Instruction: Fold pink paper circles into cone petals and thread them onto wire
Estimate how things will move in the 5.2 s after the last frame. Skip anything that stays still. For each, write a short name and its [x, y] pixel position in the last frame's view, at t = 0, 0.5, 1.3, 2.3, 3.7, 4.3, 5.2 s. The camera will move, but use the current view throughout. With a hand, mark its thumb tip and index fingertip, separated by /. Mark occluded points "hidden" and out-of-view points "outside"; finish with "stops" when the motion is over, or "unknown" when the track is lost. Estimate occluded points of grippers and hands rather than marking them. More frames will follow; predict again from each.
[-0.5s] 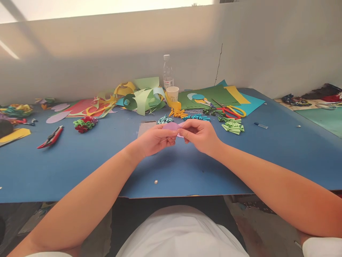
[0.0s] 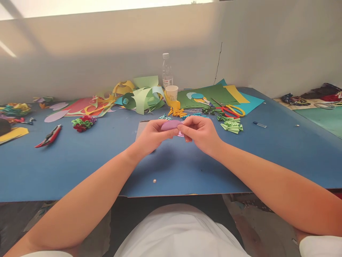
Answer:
left hand: [181, 132]/[179, 132] [178, 130]/[176, 134] [178, 131]/[169, 138] [179, 131]/[174, 137] [180, 132]/[177, 136] stops
right hand: [177, 127]/[183, 132] [175, 127]/[178, 129] [175, 129]/[179, 131] [178, 129]/[177, 118] [178, 129]/[180, 121] stops

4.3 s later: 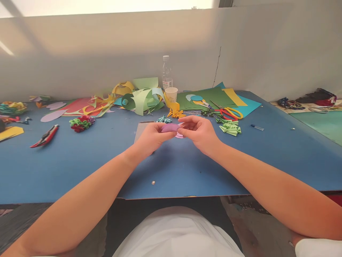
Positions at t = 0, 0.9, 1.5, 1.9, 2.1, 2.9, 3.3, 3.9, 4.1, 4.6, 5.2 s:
left hand: [177, 134]/[175, 135] [180, 134]/[176, 137] [180, 135]/[176, 138] [179, 135]/[173, 137] [180, 136]/[173, 140] [181, 135]/[171, 140] [181, 135]/[176, 140] [181, 135]/[173, 141] [181, 136]/[176, 139] [178, 135]/[176, 137] [178, 134]/[178, 136]
right hand: [176, 131]/[178, 123] [176, 130]/[178, 123] [176, 131]/[179, 126] [177, 132]/[178, 124] [177, 132]/[179, 125] [177, 130]/[180, 124] [175, 132]/[181, 123] [175, 131]/[178, 125] [175, 131]/[178, 126] [175, 131]/[179, 134] [175, 130]/[176, 133]

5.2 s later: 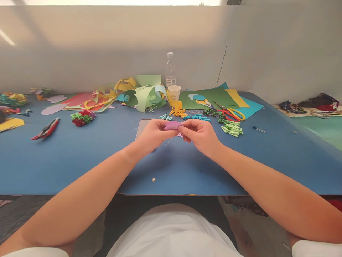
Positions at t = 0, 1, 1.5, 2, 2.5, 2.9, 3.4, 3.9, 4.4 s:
pink paper circle petal: [173, 126] [174, 126] [175, 129] [174, 128] [176, 128] [177, 127] [175, 126] [165, 116] [175, 124]
thin wire: [168, 142] [172, 142] [175, 146] [171, 145] [173, 142] [175, 145] [177, 149] [179, 153] hidden
left hand: [180, 132]/[180, 134] [182, 135]/[180, 137] [183, 137]/[180, 140] [181, 135]/[179, 138] [181, 135]/[171, 139] [179, 136]/[173, 138] [182, 134]/[178, 137] [174, 122]/[167, 126] [179, 130]/[178, 133]
right hand: [178, 128]/[178, 131] [177, 130]/[179, 130] [176, 133]/[182, 136] [176, 130]/[177, 132] [176, 132]/[181, 134] [177, 131]/[183, 134] [174, 132]/[183, 131] [174, 146]/[174, 148] [175, 134]/[178, 131]

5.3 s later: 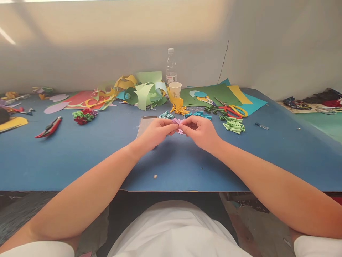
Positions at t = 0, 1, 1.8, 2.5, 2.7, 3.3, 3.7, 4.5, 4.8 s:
thin wire: hidden [185, 136] [180, 138] [175, 140] [175, 137] [170, 139] [169, 140] hidden hidden
left hand: [179, 126]/[179, 134] [183, 127]/[180, 128] [177, 123]/[172, 125] [185, 127]/[180, 124] [182, 125]/[182, 125] [182, 127]/[179, 124] [183, 130]/[178, 126] [181, 131]/[179, 134] [182, 130]/[181, 132]
right hand: [179, 127]/[181, 129] [180, 125]/[183, 129] [180, 127]/[179, 128] [176, 134]/[192, 127] [176, 129]/[181, 125] [180, 127]/[182, 127] [180, 130]/[182, 129] [179, 129]/[183, 131] [179, 129]/[180, 127]

